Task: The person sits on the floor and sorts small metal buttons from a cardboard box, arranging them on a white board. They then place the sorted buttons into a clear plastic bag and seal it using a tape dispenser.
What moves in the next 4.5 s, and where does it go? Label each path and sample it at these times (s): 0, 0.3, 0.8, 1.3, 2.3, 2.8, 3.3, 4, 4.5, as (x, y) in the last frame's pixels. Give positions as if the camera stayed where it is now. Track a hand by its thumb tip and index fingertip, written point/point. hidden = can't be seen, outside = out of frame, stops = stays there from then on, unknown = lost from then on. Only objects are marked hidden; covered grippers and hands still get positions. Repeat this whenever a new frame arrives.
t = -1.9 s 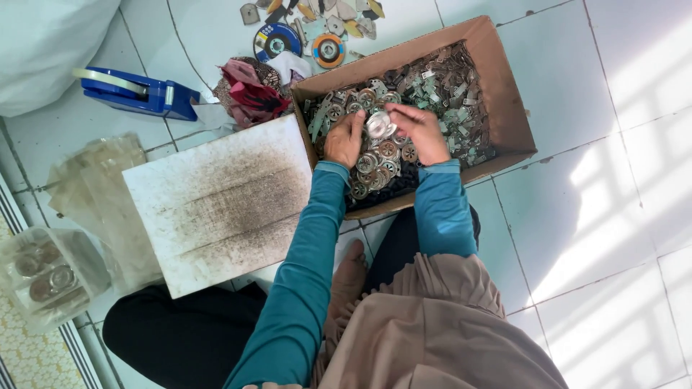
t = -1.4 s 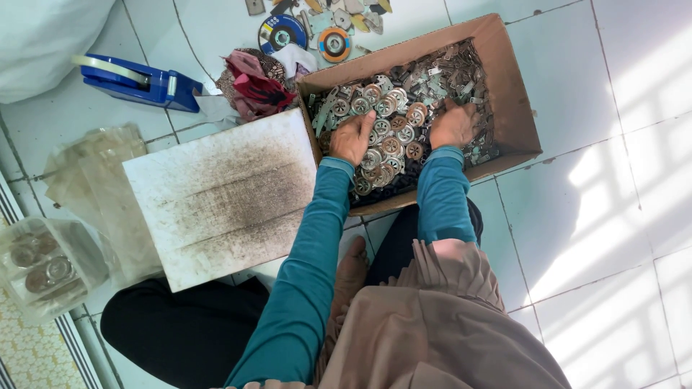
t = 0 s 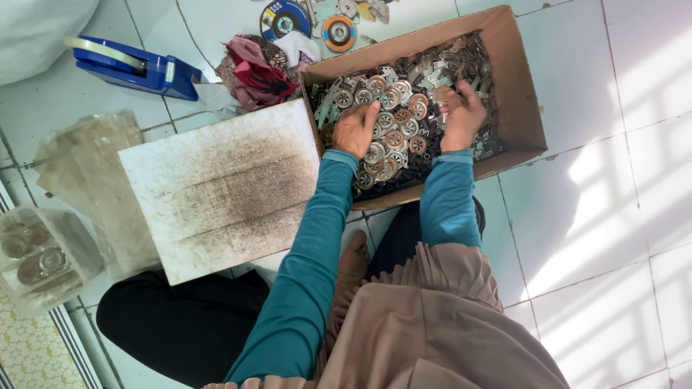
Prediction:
heap of round metal buttons: (386, 124) (383, 126) (386, 118) (381, 126) (378, 131) (378, 137) (379, 143) (382, 173) (374, 196)
left hand: (378, 103)/(376, 115) (370, 100)/(366, 111) (371, 97)/(364, 110) (371, 106)/(363, 92) (355, 98)/(350, 91) (373, 104)/(370, 91) (370, 110)/(372, 95) (371, 146)/(376, 135) (368, 181)/(367, 167)
right hand: (451, 91)/(460, 81) (410, 107)/(423, 95) (369, 133)/(360, 123) (392, 106)/(395, 82) (388, 100)/(389, 84) (376, 106)/(375, 88) (376, 117)/(376, 98) (381, 151)/(380, 137) (363, 184)/(363, 161)

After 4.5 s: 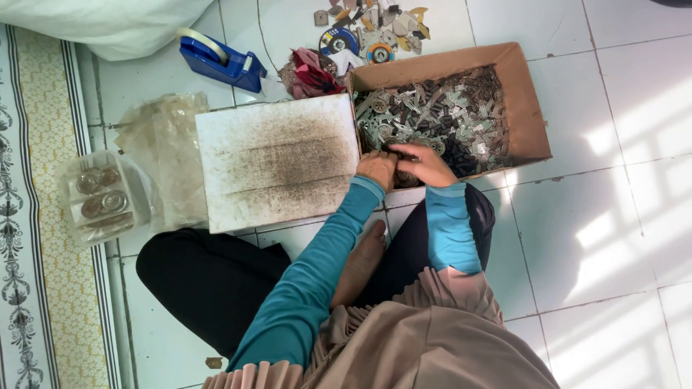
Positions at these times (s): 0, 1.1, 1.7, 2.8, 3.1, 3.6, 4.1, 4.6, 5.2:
left hand: (390, 175)/(391, 164) (400, 165)/(391, 161) (399, 164)/(391, 161) (399, 164)/(394, 159) (398, 162)/(393, 156) (395, 161)/(396, 128) (398, 163)/(392, 158) (397, 162)/(391, 156) (397, 161)/(393, 126)
right hand: (390, 161)/(391, 146) (394, 122)/(395, 122) (382, 127)/(385, 121) (423, 147)/(432, 140) (426, 140)/(432, 136) (430, 135)/(430, 129) (421, 147)/(420, 144) (433, 136)/(436, 128) (416, 132)/(417, 124)

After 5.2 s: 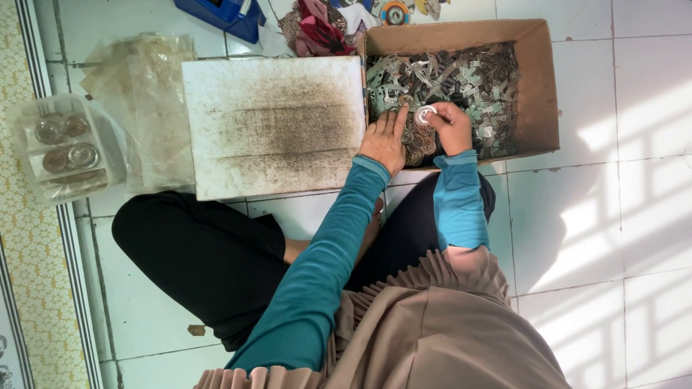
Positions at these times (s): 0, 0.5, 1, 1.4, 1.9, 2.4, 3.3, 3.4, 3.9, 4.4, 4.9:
copper-coloured round metal button: hidden hidden hidden hidden hidden hidden (411, 122) (410, 117) (268, 93) stops
left hand: (403, 142)/(404, 105) (401, 145)/(399, 133) (401, 143)/(398, 132) (400, 142)/(400, 131) (398, 141)/(398, 130) (397, 141)/(397, 127) (405, 140)/(405, 114) (407, 133)/(406, 102) (262, 101)/(256, 96) (253, 94)/(247, 87) (350, 89)/(357, 80)
right hand: (425, 112)/(428, 105) (408, 105)/(412, 90) (401, 111)/(406, 102) (404, 107)/(402, 90) (403, 111)/(397, 93) (403, 114)/(397, 97) (408, 123)/(412, 109) (413, 118)/(418, 102) (273, 98)/(270, 84) (265, 91)/(269, 81) (367, 87)/(373, 78)

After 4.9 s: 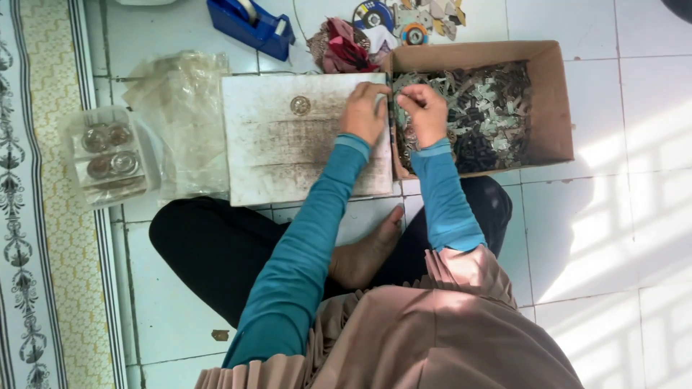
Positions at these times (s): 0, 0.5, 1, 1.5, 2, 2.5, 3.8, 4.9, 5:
left hand: (382, 97)/(389, 90) (410, 136)/(408, 130) (415, 137)/(413, 133) (422, 128)/(426, 122) (427, 129)/(432, 126) (432, 128)/(435, 122) (438, 136)/(443, 116) (439, 139)/(438, 120) (438, 139)/(438, 121)
right hand: (396, 96)/(402, 88) (426, 133)/(427, 126) (430, 136)/(433, 125) (443, 126)/(442, 119) (452, 119)/(455, 108) (449, 121)/(450, 114) (441, 127)/(450, 104) (439, 131)/(442, 113) (438, 133)/(442, 113)

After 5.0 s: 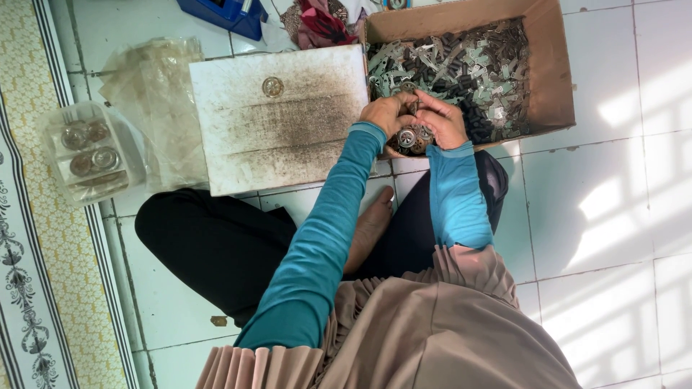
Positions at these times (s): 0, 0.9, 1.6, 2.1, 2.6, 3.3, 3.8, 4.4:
silver round metal button: (413, 106) (412, 112) (411, 113) (415, 115) (419, 103) (288, 110) (273, 105) (272, 100)
left hand: (416, 120)/(416, 101) (413, 123)/(414, 108) (411, 125)/(413, 108) (415, 125)/(417, 108) (417, 123)/(418, 94) (296, 121)/(275, 103) (284, 114)/(263, 98) (346, 91)/(351, 69)
right hand: (416, 113)/(420, 91) (415, 117)/(418, 92) (414, 119)/(416, 94) (421, 118)/(412, 95) (440, 90)/(432, 85) (294, 103)/(300, 99) (278, 99)/(287, 100) (371, 68)/(364, 67)

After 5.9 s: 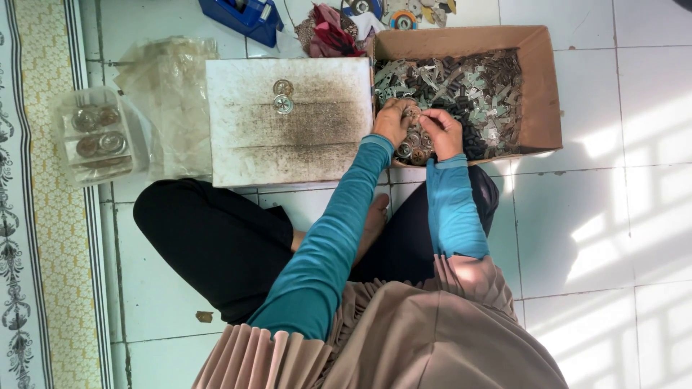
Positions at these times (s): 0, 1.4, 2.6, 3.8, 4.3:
copper-coloured round metal button: (412, 112) (284, 124) stops
silver round metal button: hidden hidden hidden (329, 127) (281, 141)
left hand: (411, 115)/(413, 101) (270, 124)/(265, 118) (405, 140)/(404, 144) (327, 133)/(320, 124) (278, 147)/(269, 142)
right hand: (419, 116)/(421, 109) (286, 119)/(298, 118) (418, 128)/(423, 119) (328, 129)/(331, 116) (283, 141)/(287, 132)

